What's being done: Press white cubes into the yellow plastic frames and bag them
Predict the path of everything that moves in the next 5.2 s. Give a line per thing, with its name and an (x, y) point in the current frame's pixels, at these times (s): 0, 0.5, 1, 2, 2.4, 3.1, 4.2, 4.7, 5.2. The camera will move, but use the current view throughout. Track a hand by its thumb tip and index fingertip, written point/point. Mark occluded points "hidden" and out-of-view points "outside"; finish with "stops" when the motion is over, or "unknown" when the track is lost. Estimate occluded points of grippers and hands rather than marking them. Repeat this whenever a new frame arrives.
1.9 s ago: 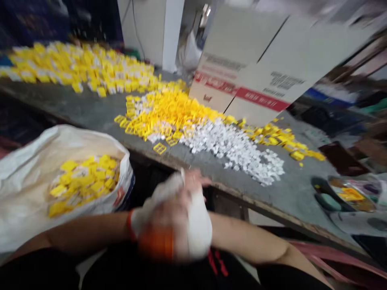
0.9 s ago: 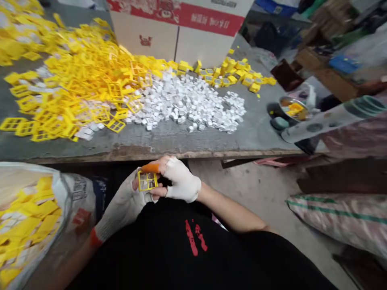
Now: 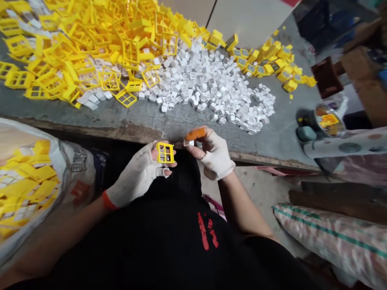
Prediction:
yellow four-slot plastic frame: (166, 153) (159, 165) (159, 158) (136, 153) (141, 154) (138, 155) (132, 153) (136, 156) (136, 152)
small white cube: (189, 143) (165, 159) (159, 156) (138, 150) (141, 151) (139, 149) stops
small white cube: hidden hidden hidden (171, 120) (170, 119) (162, 138) (138, 148) (141, 150) (142, 148)
small white cube: hidden hidden hidden hidden hidden hidden (153, 146) (140, 160) (139, 157)
left hand: (161, 148)/(165, 146) (162, 160)/(163, 153) (159, 156)/(162, 151) (136, 150)/(141, 148) (140, 149)/(145, 148) (135, 149)/(141, 146) (131, 149)/(137, 142) (136, 155)/(138, 147) (136, 152)/(139, 145)
right hand: (186, 147)/(185, 142) (161, 164)/(166, 157) (162, 164)/(157, 159) (184, 121)/(180, 117) (169, 122)/(173, 121) (158, 141)/(161, 137) (153, 145)/(150, 141) (166, 139)/(158, 134) (174, 119)/(179, 122)

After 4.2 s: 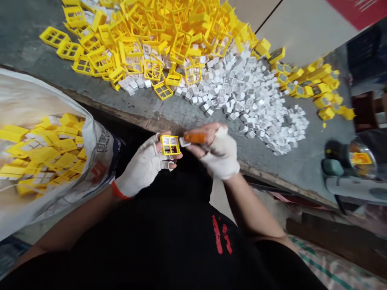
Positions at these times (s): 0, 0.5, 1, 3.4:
small white cube: (184, 142) (171, 153) (170, 151) hidden
left hand: (166, 141)/(168, 135) (171, 148)/(169, 140) (172, 145)/(170, 138) unknown
right hand: (186, 141)/(180, 136) (197, 138)/(188, 131) (202, 119)/(206, 123) (295, 88)/(298, 81)

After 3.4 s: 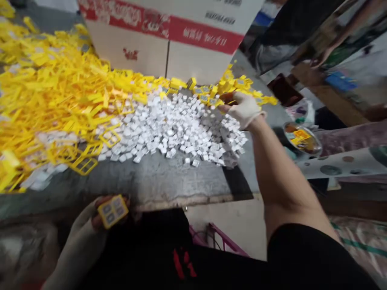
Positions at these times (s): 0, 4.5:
right hand: (213, 113)/(215, 105) outside/(138, 245)

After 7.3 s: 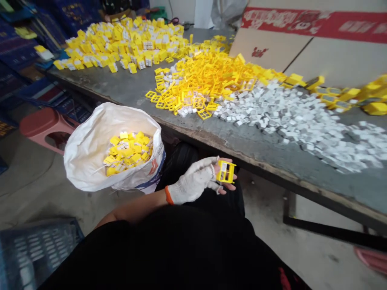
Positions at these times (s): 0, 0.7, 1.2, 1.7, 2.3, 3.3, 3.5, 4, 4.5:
yellow four-slot plastic frame: (226, 172) (209, 142) (215, 136) (218, 142) (208, 139) (215, 147) (213, 145) (206, 138) (212, 143)
small white cube: hidden (242, 121) (226, 136) (219, 145) (206, 142) (214, 150) (212, 148) (205, 140) hidden
small white cube: hidden hidden hidden hidden hidden (217, 147) (214, 142) (208, 135) hidden
left hand: (220, 164)/(229, 164) (209, 135)/(209, 139) (214, 128)/(215, 132) (219, 138)/(218, 138) (206, 132)/(207, 136) (214, 141)/(218, 143) (212, 140)/(214, 141) (205, 132)/(206, 134) (211, 147)/(210, 135)

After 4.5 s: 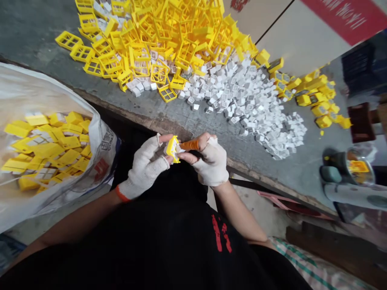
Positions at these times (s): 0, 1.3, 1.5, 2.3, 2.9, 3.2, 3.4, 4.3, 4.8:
yellow four-slot plastic frame: (173, 149) (167, 129) (164, 130) (166, 142) (179, 151) (185, 152) (183, 155) (186, 171) hidden
yellow plastic housing: hidden hidden hidden (219, 95) (214, 128) (203, 145) (196, 154) (186, 163) (197, 190)
small white cube: hidden (166, 133) (162, 134) (164, 146) (176, 155) (183, 157) hidden hidden hidden
small white cube: hidden (170, 125) (166, 125) (168, 138) (182, 148) (189, 149) hidden hidden hidden
small white cube: (178, 148) (172, 131) (167, 132) (170, 145) (182, 155) (189, 157) hidden hidden hidden
left hand: (171, 155)/(171, 136) (165, 120)/(165, 123) (161, 121)/(164, 125) (165, 136)/(166, 135) (181, 146)/(177, 143) (183, 147)/(183, 142) (187, 147)/(188, 144) (185, 168)/(189, 156) (199, 154)/(207, 141)
right hand: (176, 152)/(184, 150) (189, 77)/(183, 76) (192, 82)/(190, 77) (220, 106)/(218, 82) (218, 135)/(219, 117) (199, 154)/(200, 129) (194, 169)/(192, 141) (193, 173)/(189, 153) (178, 203)/(178, 158)

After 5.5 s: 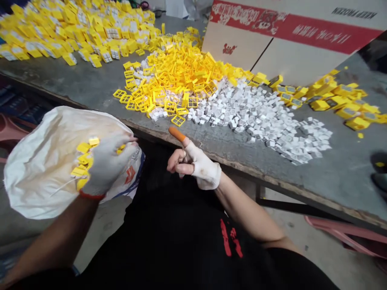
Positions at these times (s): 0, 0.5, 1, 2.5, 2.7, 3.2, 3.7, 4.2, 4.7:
yellow four-slot plastic frame: (178, 120) (178, 120) (178, 120) (178, 120) (178, 120) (185, 153) (187, 146) (199, 149) (195, 156)
small white cube: hidden hidden hidden hidden hidden hidden hidden (216, 139) (193, 151)
left hand: (135, 146)/(136, 144) (188, 152)/(184, 158) (194, 173)/(190, 180) (181, 172)/(190, 171) (166, 168)/(173, 167) (185, 145)/(189, 147) (194, 140)/(192, 141) (200, 141)/(202, 141) (195, 147)/(198, 148)
right hand: (173, 170)/(167, 129) (178, 190)/(178, 138) (183, 171)/(178, 157) (193, 135)/(190, 131) (180, 124)/(181, 121) (183, 160)/(186, 162) (238, 127)/(238, 126) (218, 136)/(216, 136) (194, 152)/(189, 149)

